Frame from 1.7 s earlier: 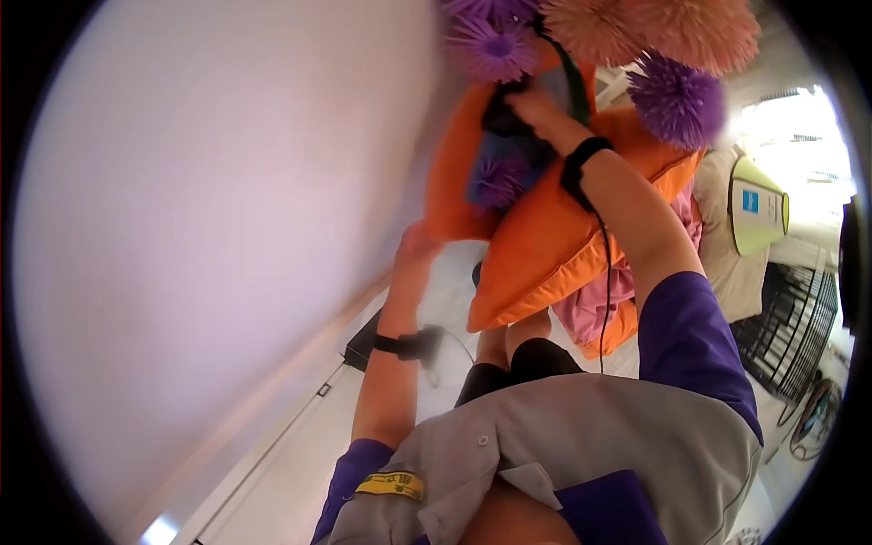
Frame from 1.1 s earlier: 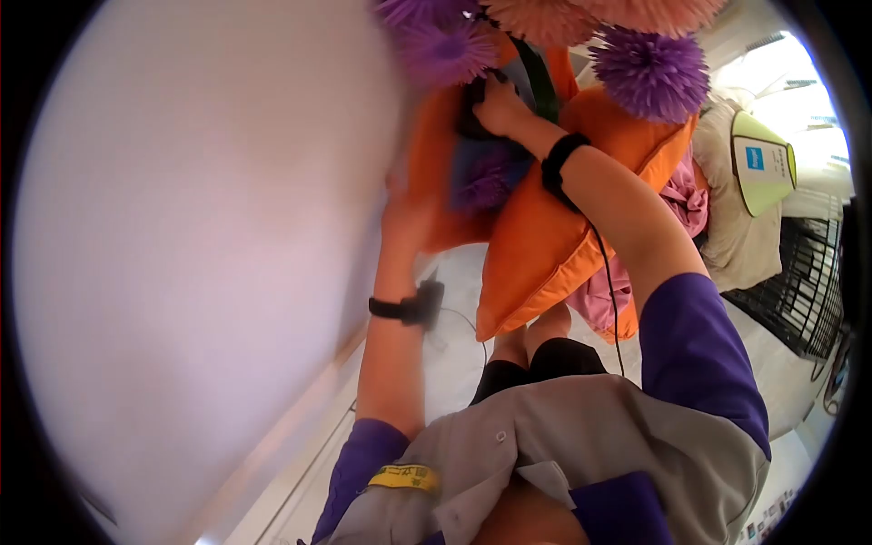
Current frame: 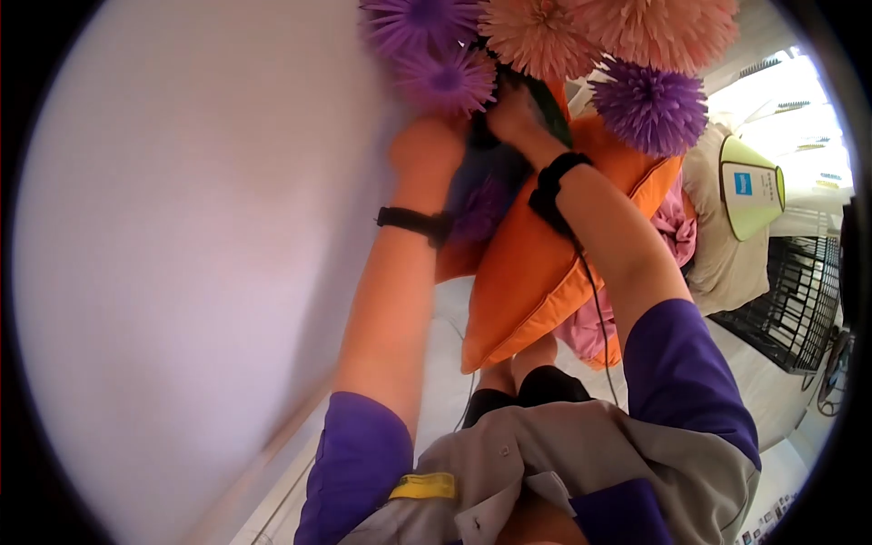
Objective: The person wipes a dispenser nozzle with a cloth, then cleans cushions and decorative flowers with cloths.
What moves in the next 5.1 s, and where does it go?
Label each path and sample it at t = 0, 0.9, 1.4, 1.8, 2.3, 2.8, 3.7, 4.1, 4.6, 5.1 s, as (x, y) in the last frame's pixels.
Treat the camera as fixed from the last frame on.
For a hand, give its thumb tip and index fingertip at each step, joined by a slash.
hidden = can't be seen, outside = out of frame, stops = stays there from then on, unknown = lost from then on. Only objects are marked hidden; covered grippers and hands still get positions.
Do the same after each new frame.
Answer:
dark grey and blue cloth: (484, 125) (481, 142) (449, 157) (449, 157) (464, 161) (458, 150) (476, 120) (476, 147) (421, 180) (441, 183)
orange cushion with grey pattern: (470, 170) (464, 181) (473, 155) (477, 149) (469, 152) (462, 162) (433, 175) stops
left hand: (466, 120)/(435, 128) (438, 133)/(438, 136) (412, 121)/(415, 110) (421, 109)/(424, 96) (459, 133)/(449, 114) (416, 135)/(420, 133) (454, 105)/(437, 67) (445, 108)/(429, 69) (449, 245)/(452, 238) (478, 209)/(470, 196)
right hand: (482, 106)/(482, 86) (476, 125)/(458, 94) (460, 158)/(455, 106) (449, 184)/(432, 146) (460, 165)/(445, 134) (446, 129)/(424, 104) (492, 133)/(487, 84) (479, 142)/(481, 112) (431, 175)/(421, 146) (457, 176)/(437, 156)

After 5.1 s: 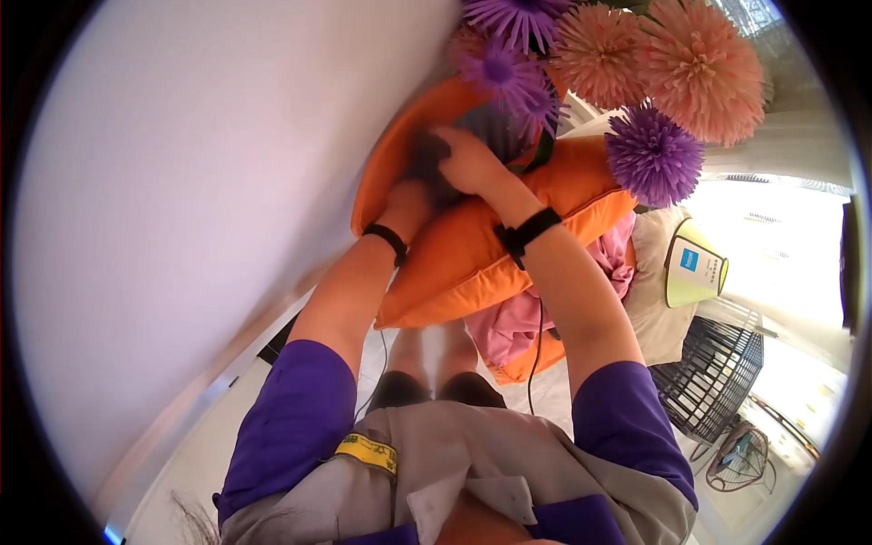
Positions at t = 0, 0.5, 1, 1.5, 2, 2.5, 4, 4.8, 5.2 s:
dark grey and blue cloth: (428, 159) (486, 183) (482, 189) (496, 213) (505, 228) (497, 215) (490, 187) (488, 194) (478, 209)
purple artificial flower: (442, 194) (442, 198) (440, 192) (448, 185) (440, 195) (433, 185) (519, 82) (477, 92) (477, 92)
plain orange cushion: (497, 241) (497, 241) (497, 241) (497, 241) (497, 241) (497, 241) (474, 218) (479, 206) (486, 196)
orange cushion with grey pattern: (443, 143) (443, 143) (443, 143) (443, 143) (443, 143) (443, 143) (443, 143) (434, 116) (390, 147)
left hand: (451, 196)/(445, 181) (429, 196)/(431, 196) (444, 208)/(443, 172) (449, 200)/(440, 175) (449, 220)/(446, 221) (436, 220)/(443, 203) (504, 66)/(506, 82) (432, 126)/(411, 104) (439, 154)/(431, 126)
right hand: (445, 158)/(434, 132) (503, 183)/(503, 152) (501, 188)/(502, 156) (521, 210)/(522, 178) (530, 222)/(530, 198) (521, 207)/(519, 178) (509, 178)/(507, 148) (508, 188)/(500, 155) (494, 206)/(490, 174)

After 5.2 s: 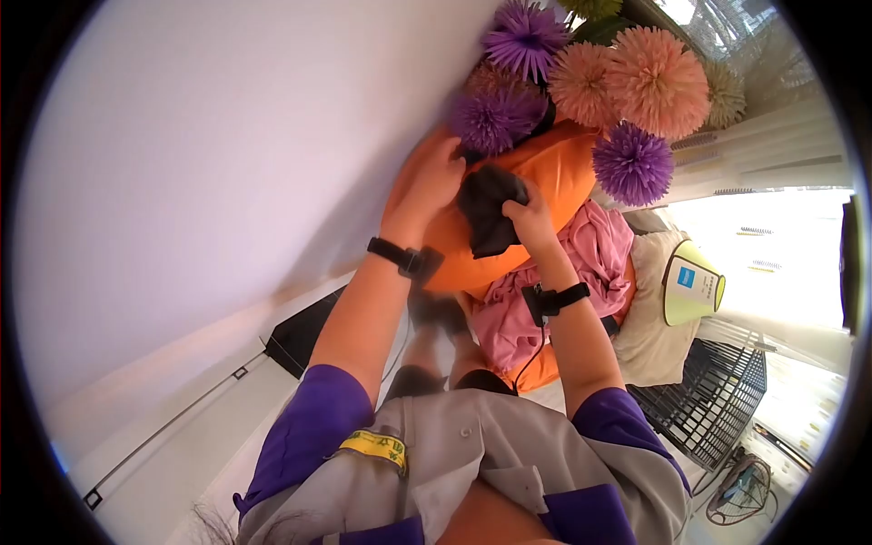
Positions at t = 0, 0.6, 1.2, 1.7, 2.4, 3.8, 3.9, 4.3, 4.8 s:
dark grey and blue cloth: (490, 208) (508, 205) (456, 280) (442, 351) (268, 441) (328, 453) (337, 443) (346, 438) (333, 454)
left hand: (462, 163)/(457, 141) (465, 161)/(460, 135) (408, 266)/(401, 257) (378, 386)/(380, 356) (253, 434)/(239, 429) (305, 471)/(287, 436) (302, 458)/(293, 433) (317, 451)/(317, 437) (286, 437)/(296, 427)
right hand: (504, 206)/(502, 182) (522, 203)/(522, 179) (474, 282)/(475, 231) (499, 308)/(504, 297) (270, 464)/(270, 437) (355, 444)/(357, 428) (358, 423)/(358, 416) (367, 418)/(370, 409) (360, 471)/(345, 428)

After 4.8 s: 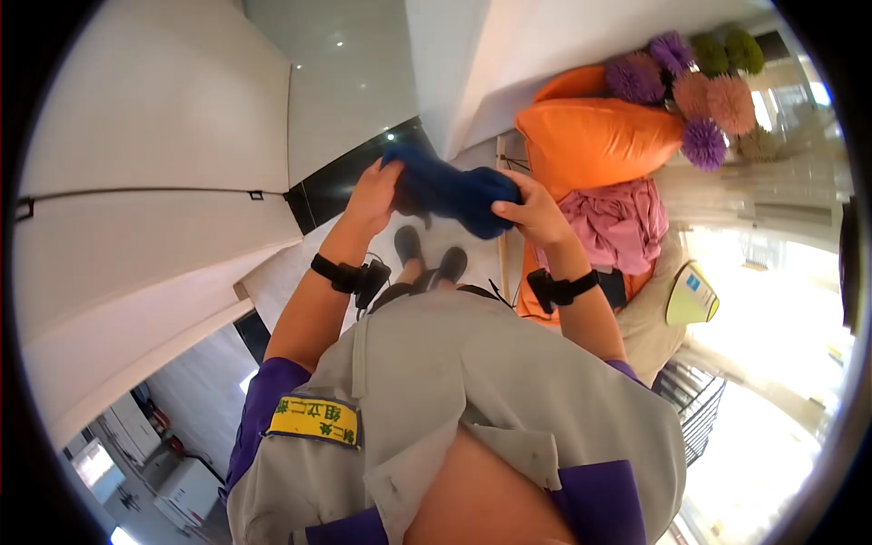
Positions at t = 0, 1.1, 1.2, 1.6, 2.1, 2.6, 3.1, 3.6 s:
dark grey and blue cloth: (450, 192) (369, 19) outside outside outside outside outside outside
left hand: (401, 157)/(413, 158) (352, 30)/(357, 14) outside outside outside outside outside outside
right hand: (494, 203)/(490, 165) (376, 10)/outside outside outside outside outside outside outside

